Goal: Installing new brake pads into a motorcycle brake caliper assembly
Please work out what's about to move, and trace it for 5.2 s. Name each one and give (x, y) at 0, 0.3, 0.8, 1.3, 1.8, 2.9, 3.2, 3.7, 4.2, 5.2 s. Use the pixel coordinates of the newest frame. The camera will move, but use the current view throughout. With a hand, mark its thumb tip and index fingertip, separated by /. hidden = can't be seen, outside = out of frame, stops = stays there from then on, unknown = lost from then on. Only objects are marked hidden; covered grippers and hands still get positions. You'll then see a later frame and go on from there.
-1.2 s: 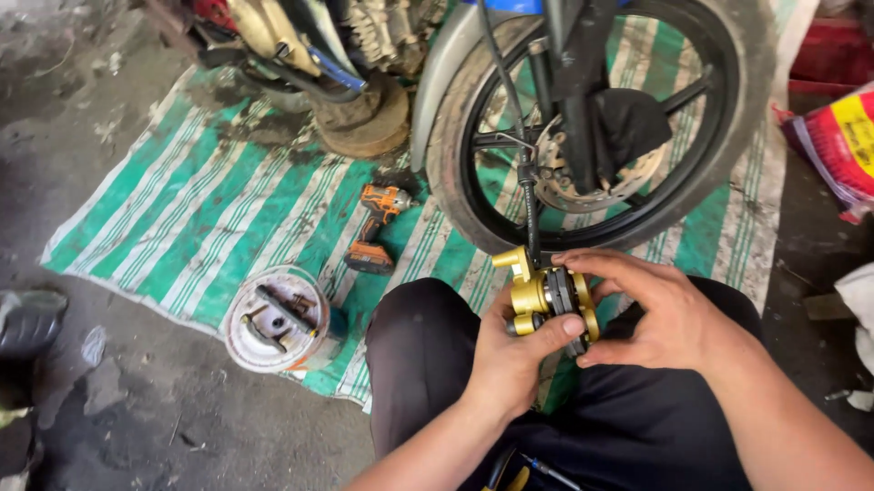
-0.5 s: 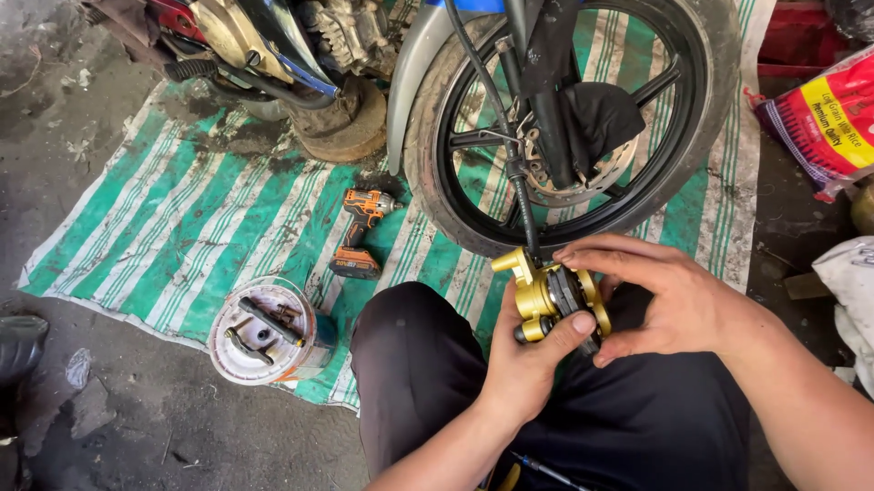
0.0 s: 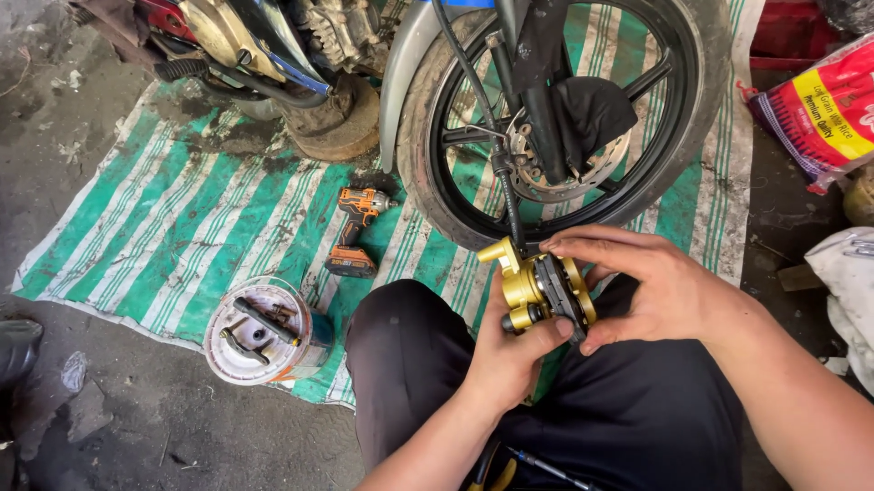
gold brake caliper with pads: (542, 291) (538, 286) (540, 253) (541, 236) (545, 227) (570, 219) (587, 217) (560, 219) (503, 237) (402, 327)
left hand: (563, 331)/(539, 262) (562, 313)/(534, 255) (550, 248)/(541, 236) (534, 224)/(555, 232) (533, 205)/(546, 195) (567, 200)/(560, 192) (571, 189)/(566, 182) (526, 201)/(544, 188) (448, 217)/(495, 203) (395, 350)/(400, 257)
right hand: (584, 357)/(554, 249) (585, 350)/(551, 245) (592, 306)/(555, 205) (590, 265)/(561, 190) (610, 259)/(573, 169) (637, 237)/(586, 161) (672, 226)/(599, 154) (618, 247)/(581, 166) (545, 265)/(527, 186) (423, 383)/(401, 304)

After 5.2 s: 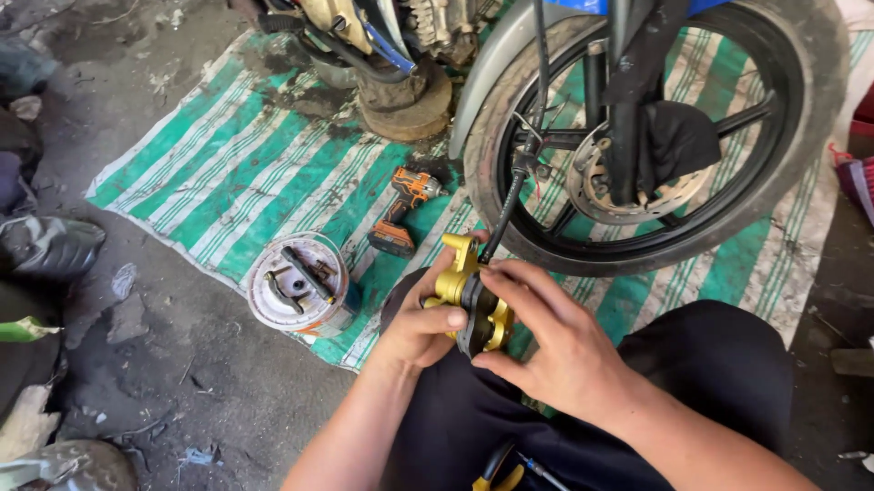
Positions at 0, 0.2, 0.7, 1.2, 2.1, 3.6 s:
gold brake caliper with pads: (474, 301) (459, 308) (454, 339) (474, 349) (462, 339) (475, 313)
left hand: (463, 322)/(479, 236) (454, 346)/(464, 250) (455, 371)/(453, 283) (472, 369)/(458, 279) (466, 374)/(455, 273) (471, 341)/(466, 250)
right hand: (484, 360)/(483, 278) (469, 373)/(486, 278) (481, 374)/(512, 329) (499, 380)/(521, 337) (492, 378)/(517, 338) (488, 376)/(522, 296)

